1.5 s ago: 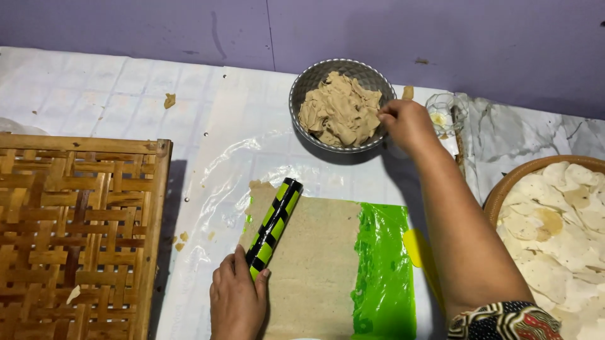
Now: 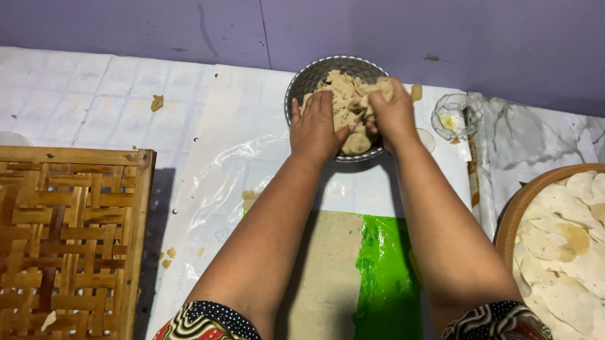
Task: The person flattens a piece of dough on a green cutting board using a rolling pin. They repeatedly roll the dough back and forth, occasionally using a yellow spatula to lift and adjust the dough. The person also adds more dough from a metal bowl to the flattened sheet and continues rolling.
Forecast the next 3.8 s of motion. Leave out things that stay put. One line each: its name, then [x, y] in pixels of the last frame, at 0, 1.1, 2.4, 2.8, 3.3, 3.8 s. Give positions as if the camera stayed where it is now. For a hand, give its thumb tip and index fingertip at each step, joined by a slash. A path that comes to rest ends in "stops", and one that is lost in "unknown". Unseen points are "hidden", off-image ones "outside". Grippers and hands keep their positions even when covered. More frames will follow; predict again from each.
green and black striped rolling pin: hidden [266, 233] [358, 257] [359, 305] [357, 276] [358, 269]
yellow plastic spatula: hidden [446, 289] [476, 331] stops
lump of beige dough: [380, 93] [368, 319] stops
left hand: [350, 131]/[328, 95] [261, 277]/[237, 255] [331, 238]/[316, 243] [328, 282]/[319, 278] [325, 250]/[321, 216] [330, 239]/[323, 211]
right hand: [375, 96]/[376, 86] [435, 290]/[436, 287] [388, 235]/[392, 244] [397, 294]/[399, 265] [385, 249]/[398, 221] [385, 246]/[399, 222]

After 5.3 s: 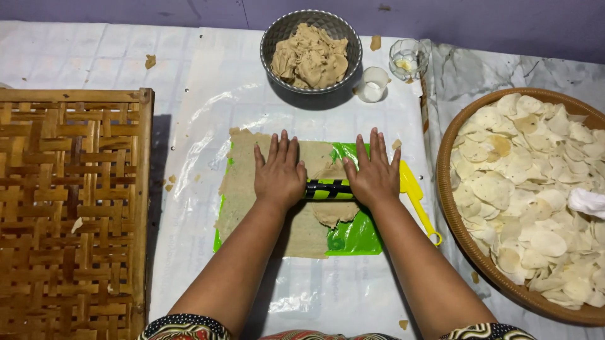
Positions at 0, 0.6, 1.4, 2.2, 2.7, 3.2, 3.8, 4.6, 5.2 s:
green and black striped rolling pin: [328, 189] [332, 220] [332, 195] [329, 222] [331, 221] [327, 188] [331, 179] [337, 200] [326, 178]
left hand: [302, 163]/[295, 141] [303, 225]/[307, 204] [307, 169]/[303, 148] [303, 224]/[298, 197] [294, 230]/[291, 202] [307, 154]/[294, 137] [316, 183]/[305, 164] [303, 198]/[300, 181] [302, 158]/[297, 138]
right hand: [345, 156]/[360, 138] [366, 233]/[361, 206] [359, 167]/[369, 148] [350, 226]/[370, 198] [349, 237]/[363, 207] [345, 160]/[359, 146] [343, 191]/[358, 161] [341, 212]/[358, 184] [339, 161]/[359, 145]

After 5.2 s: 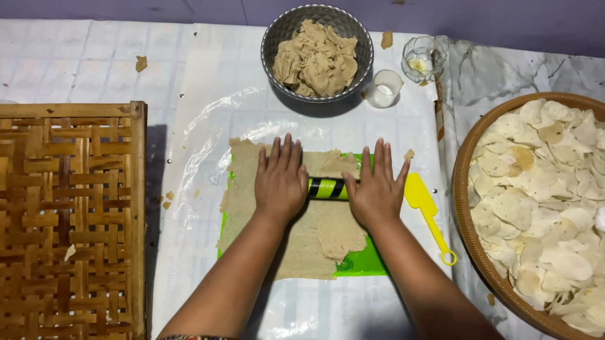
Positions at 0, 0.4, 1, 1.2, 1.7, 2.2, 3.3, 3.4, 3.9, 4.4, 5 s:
green and black striped rolling pin: [329, 188] [326, 174] [328, 182] [328, 165] [326, 174] [327, 179] [332, 201] [332, 217] [334, 212] [327, 248] [328, 242]
left hand: [304, 166]/[298, 143] [303, 142]/[294, 124] [305, 185]/[296, 158] [305, 140]/[293, 126] [305, 164]/[290, 141] [303, 186]/[297, 157] [302, 204]/[307, 184] [303, 220]/[308, 201] [306, 171]/[293, 147] [300, 235]/[297, 206] [301, 231]/[300, 205]
right hand: [344, 170]/[366, 150] [342, 146]/[358, 128] [345, 187]/[363, 161] [347, 141]/[362, 129] [341, 169]/[365, 147] [341, 180]/[358, 155] [362, 218]/[356, 186] [358, 233]/[354, 204] [356, 169]/[366, 148] [350, 235]/[362, 207] [349, 233]/[363, 205]

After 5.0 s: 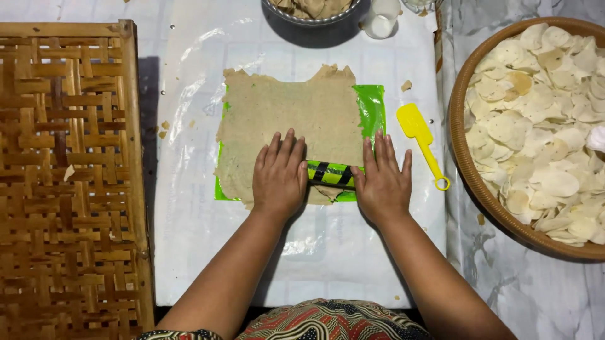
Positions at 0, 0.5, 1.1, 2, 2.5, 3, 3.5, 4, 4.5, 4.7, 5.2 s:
green and black striped rolling pin: [332, 175] [334, 169] [328, 213] [328, 204] [334, 185] [325, 149] [323, 125] [321, 103] [317, 104] [319, 97] [315, 122]
left hand: [306, 163]/[303, 139] [300, 128]/[288, 102] [299, 224]/[295, 194] [302, 189]/[297, 164] [291, 190]/[297, 167] [297, 128]/[288, 107] [286, 96]/[277, 70] [288, 71]/[274, 57] [281, 69]/[266, 48] [279, 55]/[258, 37] [288, 109]/[281, 86]
right hand: [352, 166]/[365, 140] [358, 123]/[369, 108] [349, 224]/[363, 190] [351, 191]/[361, 164] [371, 200]/[367, 172] [342, 138]/[365, 114] [354, 101]/[370, 77] [342, 73]/[361, 62] [340, 75]/[356, 62] [338, 57]/[359, 58] [340, 139]/[345, 114]

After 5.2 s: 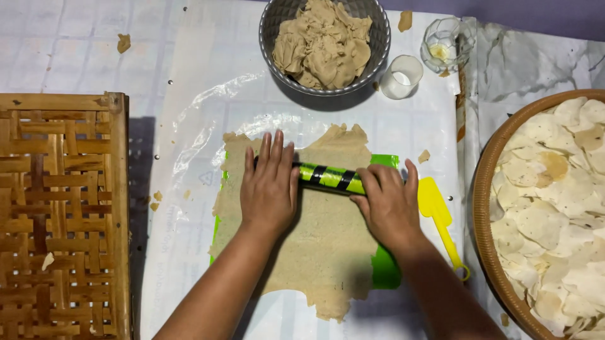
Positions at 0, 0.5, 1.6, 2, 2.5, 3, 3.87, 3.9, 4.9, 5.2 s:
green and black striped rolling pin: [327, 178] [332, 153] [334, 262] [334, 234] [328, 273] [264, 159] [263, 166] [263, 166] [269, 167] [269, 167]
yellow plastic spatula: [441, 225] [441, 225] [441, 225] [441, 225] [441, 212] [378, 245] [381, 283] [387, 284] [346, 323] [408, 321]
trimmed dough scrap: hidden hidden hidden hidden hidden [338, 275] [338, 275] [338, 275] [300, 283] [287, 286]
left hand: [299, 167]/[293, 142] [311, 125]/[293, 103] [309, 240]/[303, 206] [311, 194]/[299, 165] [289, 268]/[292, 236] [262, 204]/[241, 171] [259, 212]/[238, 175] [259, 213]/[238, 175] [310, 296]/[307, 277] [282, 284]/[278, 274]
right hand: [352, 196]/[359, 170] [344, 135]/[365, 107] [355, 255]/[373, 221] [357, 206]/[380, 175] [432, 210]/[449, 185] [370, 237]/[372, 232] [366, 268]/[368, 271] [373, 269]/[375, 272] [344, 309]/[351, 307] [409, 307]/[412, 321]

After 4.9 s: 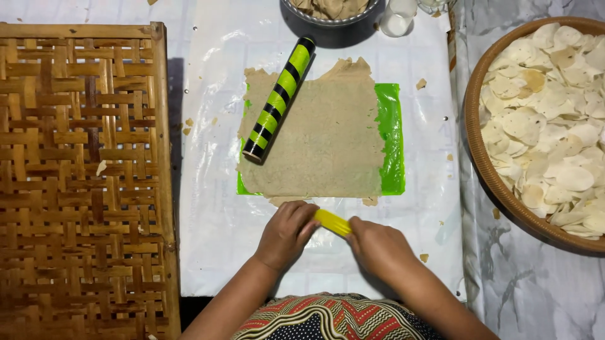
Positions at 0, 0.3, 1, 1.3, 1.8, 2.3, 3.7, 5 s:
yellow plastic spatula: [354, 233] [407, 238] [319, 227] [401, 200] [442, 201] [405, 107] [447, 155] [438, 155]
trimmed dough scrap: [307, 216] [296, 218] [289, 212] [299, 196] [372, 155] [369, 160] stops
trimmed dough scrap: [350, 70] [350, 70] [350, 70] [350, 70] [350, 70] [350, 70] [336, 41] [367, 144]
left hand: [318, 223]/[314, 207] [291, 216]/[287, 207] [294, 226]/[287, 205] [301, 204]/[299, 200] [371, 160]/[365, 155] [317, 128]/[313, 111] [324, 50]/[323, 41] [316, 120]/[299, 86]
right hand: [349, 235]/[355, 235] [406, 236]/[410, 249] [320, 227]/[322, 229] [398, 203]/[397, 212] [432, 204]/[429, 211] [396, 115]/[394, 118] [441, 159]/[440, 164] [426, 157]/[438, 168]

